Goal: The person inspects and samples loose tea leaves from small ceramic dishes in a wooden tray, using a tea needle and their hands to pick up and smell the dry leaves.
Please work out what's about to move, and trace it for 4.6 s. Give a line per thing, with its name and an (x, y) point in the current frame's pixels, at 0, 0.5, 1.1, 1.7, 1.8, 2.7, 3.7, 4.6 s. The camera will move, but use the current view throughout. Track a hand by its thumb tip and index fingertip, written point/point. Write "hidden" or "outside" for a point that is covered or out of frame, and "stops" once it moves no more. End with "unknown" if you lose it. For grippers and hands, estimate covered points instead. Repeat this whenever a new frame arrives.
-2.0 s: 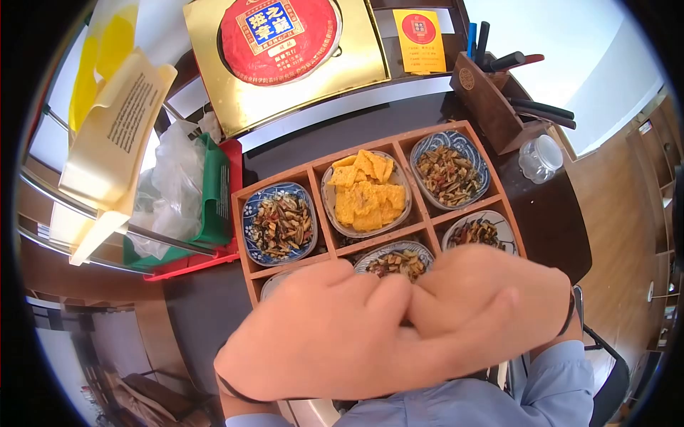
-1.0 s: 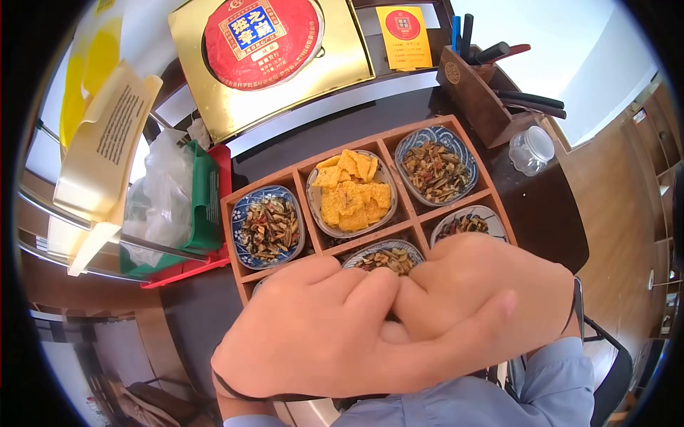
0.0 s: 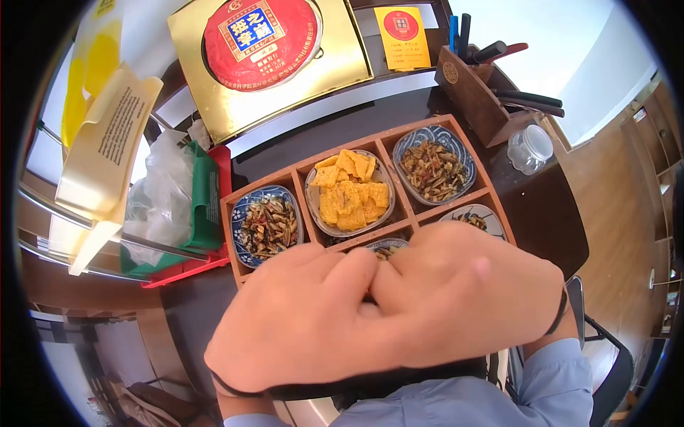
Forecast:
left hand: (382, 313)/(390, 289) (366, 315)/(404, 299) (406, 325)/(400, 294) (394, 317)/(435, 297) (389, 331)/(399, 306) (372, 311)/(404, 270) (386, 310)/(370, 293) (378, 341)/(370, 303)
right hand: (385, 312)/(389, 306) (388, 362)/(392, 331) (394, 350)/(395, 316) (394, 354)/(400, 323) (399, 351)/(401, 323) (389, 332)/(392, 310) (406, 345)/(404, 331) (400, 325)/(401, 309)

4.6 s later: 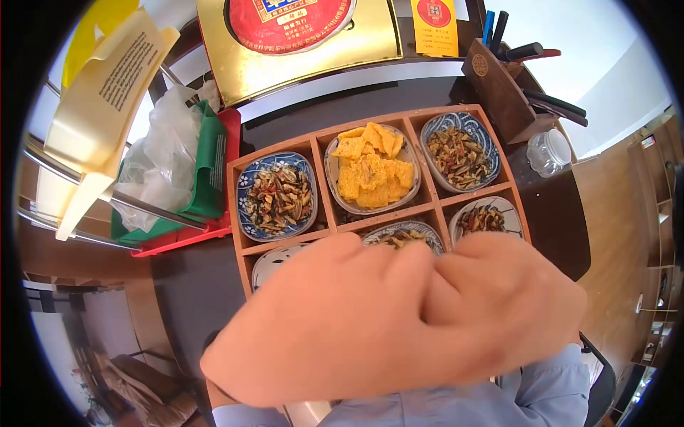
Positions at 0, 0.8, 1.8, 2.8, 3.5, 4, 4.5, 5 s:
left hand: (407, 332)/(408, 288) (399, 328)/(464, 297) (416, 306)/(492, 286) (441, 307)/(483, 265) (397, 311)/(485, 258) outside outside (452, 340)/(519, 286)
right hand: (430, 314)/(437, 296) (411, 281)/(407, 265) (422, 262)/(409, 241) (342, 303)/(336, 295) (405, 309)/(417, 313) (443, 297)/(448, 289) (429, 299)/(451, 287) (408, 318)/(410, 306)

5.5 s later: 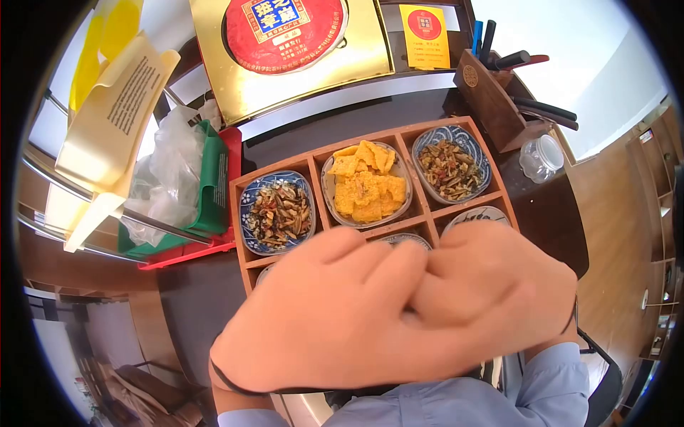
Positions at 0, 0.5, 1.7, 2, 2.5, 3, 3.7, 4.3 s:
left hand: (406, 305)/(433, 262) (426, 312)/(443, 288) (425, 290)/(491, 264) (445, 322)/(423, 272) (425, 315)/(407, 274) (437, 294)/(413, 265) (428, 307)/(421, 270) (419, 316)/(475, 287)
right hand: (408, 325)/(414, 307) (389, 293)/(409, 285) (367, 279)/(365, 261) (382, 272)/(386, 254) (383, 288)/(394, 265) (390, 312)/(396, 296) (398, 295)/(402, 275) (427, 313)/(430, 292)

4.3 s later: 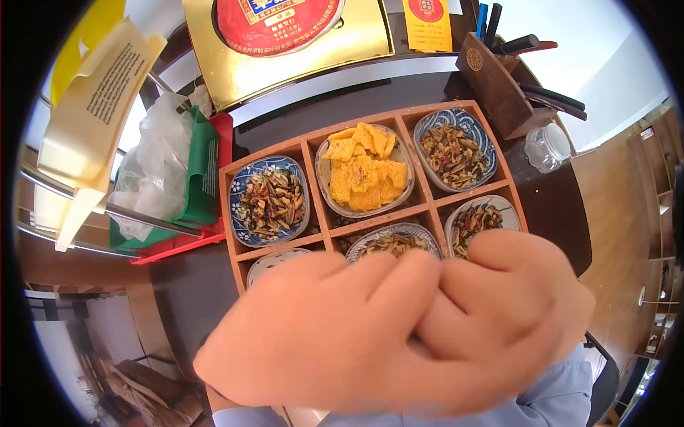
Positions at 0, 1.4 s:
left hand: (424, 319)/(489, 290) (439, 339)/(416, 289)
right hand: (431, 315)/(436, 292) (432, 328)/(432, 310)

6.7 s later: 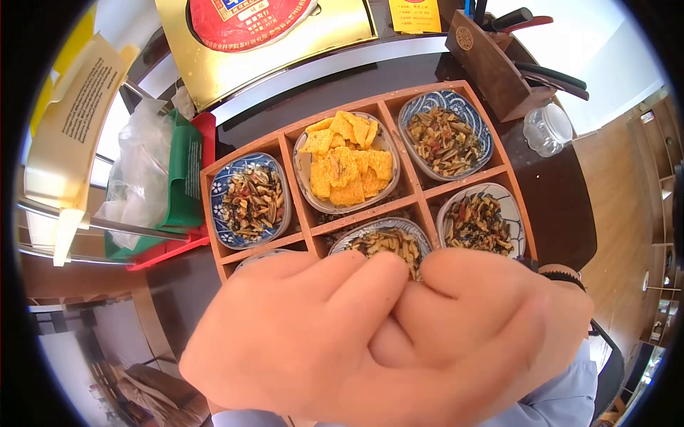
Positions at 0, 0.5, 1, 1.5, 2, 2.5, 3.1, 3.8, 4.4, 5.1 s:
left hand: (370, 267)/(374, 232) (397, 269)/(401, 237) (422, 278)/(430, 252) (417, 268)/(424, 243) (418, 270)/(425, 245) (414, 274)/(419, 251) (400, 292)/(406, 266) (367, 315)/(382, 294) (414, 359)/(511, 309) (354, 295)/(441, 257)

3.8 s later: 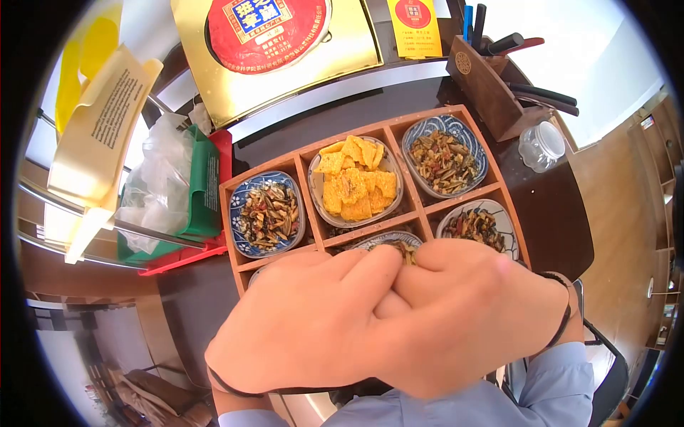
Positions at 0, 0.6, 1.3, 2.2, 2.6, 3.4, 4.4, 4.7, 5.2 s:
left hand: (374, 311)/(387, 291) (414, 342)/(489, 293) (363, 293)/(435, 258) (375, 309)/(457, 210) (391, 309)/(411, 229) (386, 318)/(434, 236) (389, 319)/(407, 249) (389, 314)/(399, 246) unknown
right hand: (393, 330)/(406, 326) (359, 325)/(378, 319) (343, 325)/(391, 309) (375, 321)/(356, 301) (396, 326)/(397, 304) (384, 340)/(373, 305) (388, 338)/(373, 312) (388, 334)/(381, 309) unknown

